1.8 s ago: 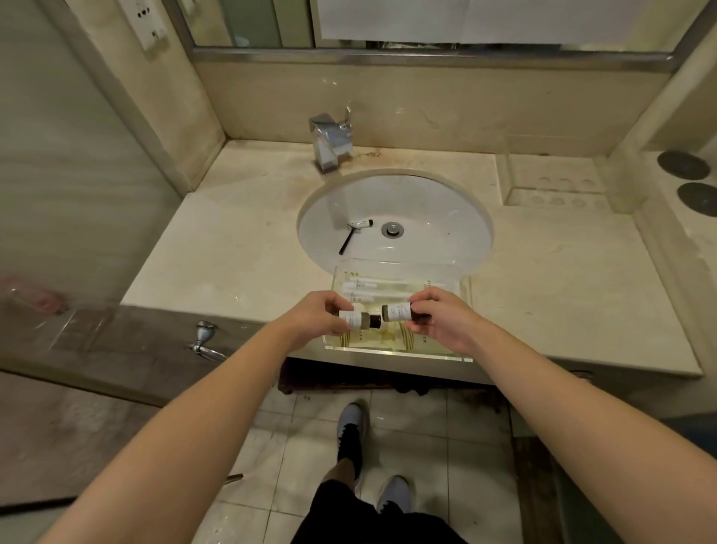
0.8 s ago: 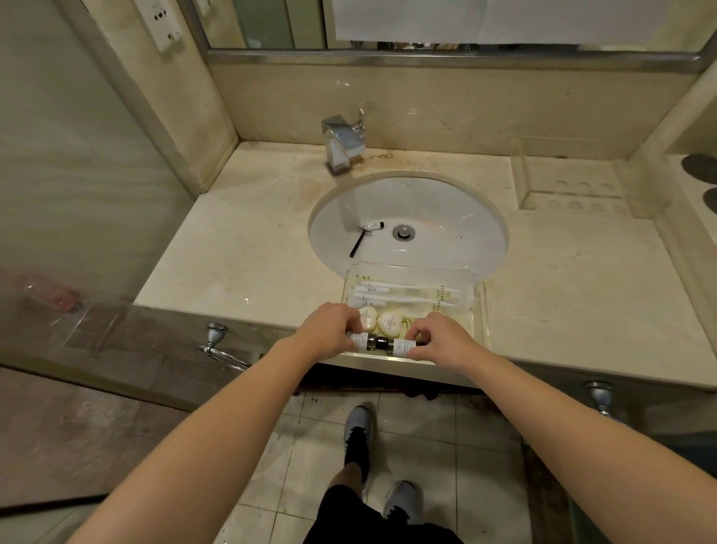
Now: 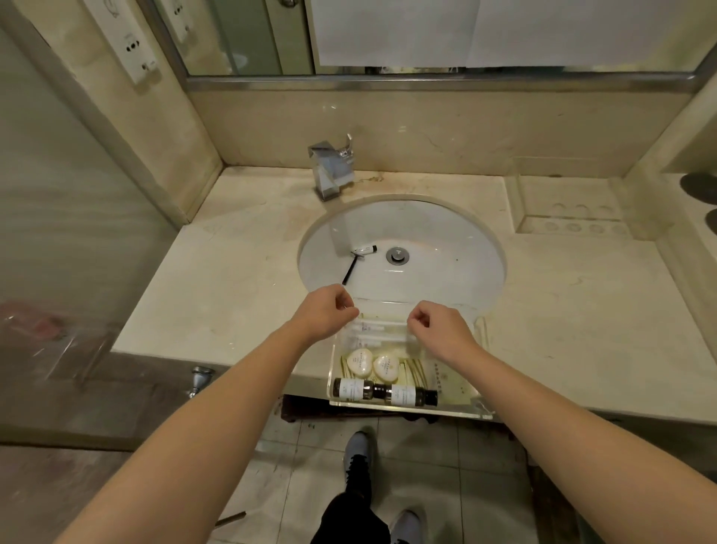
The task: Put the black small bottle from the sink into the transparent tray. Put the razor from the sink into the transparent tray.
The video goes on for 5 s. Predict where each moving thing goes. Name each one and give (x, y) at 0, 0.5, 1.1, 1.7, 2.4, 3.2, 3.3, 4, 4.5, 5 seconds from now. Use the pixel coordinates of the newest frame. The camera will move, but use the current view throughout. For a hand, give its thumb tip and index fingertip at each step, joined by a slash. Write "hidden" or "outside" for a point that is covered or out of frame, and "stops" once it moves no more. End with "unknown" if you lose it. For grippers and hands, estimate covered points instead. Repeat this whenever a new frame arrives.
dark disposable razor: (352, 267) (352, 267) (352, 267) (350, 272) (378, 266) (398, 300) (397, 305) (388, 326) (421, 341) (446, 362)
small white tube with black cap: (365, 249) (365, 249) (365, 249) (377, 276) (395, 263) (427, 322) (420, 326) (426, 372) stops
left hand: (355, 308)/(350, 307) (343, 267)/(341, 269) (353, 287)/(346, 288) (333, 276)/(337, 268) (364, 273)/(379, 263) (372, 312)/(385, 307) (370, 318)/(385, 314) (360, 340)/(374, 335) (388, 347)/(408, 345) (388, 335)/(397, 322)
right hand: (415, 321)/(408, 327) (386, 272)/(382, 273) (373, 271)/(371, 274) (387, 279)/(383, 273) (397, 274)/(393, 261) (424, 324)/(423, 324) (431, 323)/(430, 338) (430, 375)/(432, 364) (448, 343)/(443, 324) (477, 359)/(469, 360)

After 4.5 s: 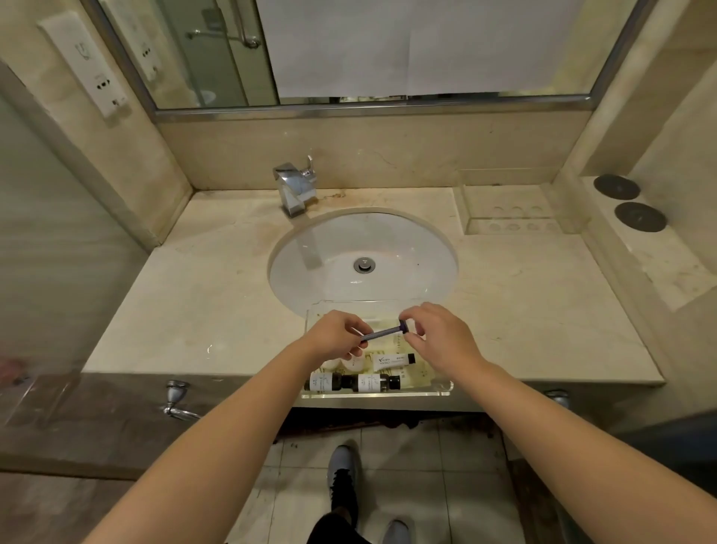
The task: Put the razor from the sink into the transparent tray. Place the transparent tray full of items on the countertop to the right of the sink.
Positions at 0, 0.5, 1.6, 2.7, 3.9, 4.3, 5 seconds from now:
small black bottle with white label: (325, 382) (325, 382) (311, 347) (459, 278) (464, 240) (468, 239) (468, 223)
small black bottle with white label: (373, 384) (373, 384) (358, 351) (503, 287) (501, 250) (500, 249) (505, 231)
dark disposable razor: (383, 333) (409, 352) (391, 328) (528, 278) (526, 247) (525, 245) (528, 227)
small white tube with black cap: (393, 361) (393, 361) (379, 332) (520, 276) (517, 243) (517, 242) (519, 225)
transparent toiletry tray: (375, 350) (375, 350) (361, 327) (493, 277) (494, 249) (494, 248) (496, 227)
left hand: (352, 338)/(370, 336) (352, 329)/(360, 318) (292, 311)/(296, 314) (436, 250)/(442, 249) (457, 219)/(450, 248) (469, 238)/(454, 250) (465, 233)/(465, 234)
right hand: (404, 329)/(400, 314) (434, 344)/(428, 346) (429, 310)/(427, 321) (570, 269)/(563, 275) (561, 244)/(554, 255) (562, 235)/(554, 258) (531, 227)/(554, 249)

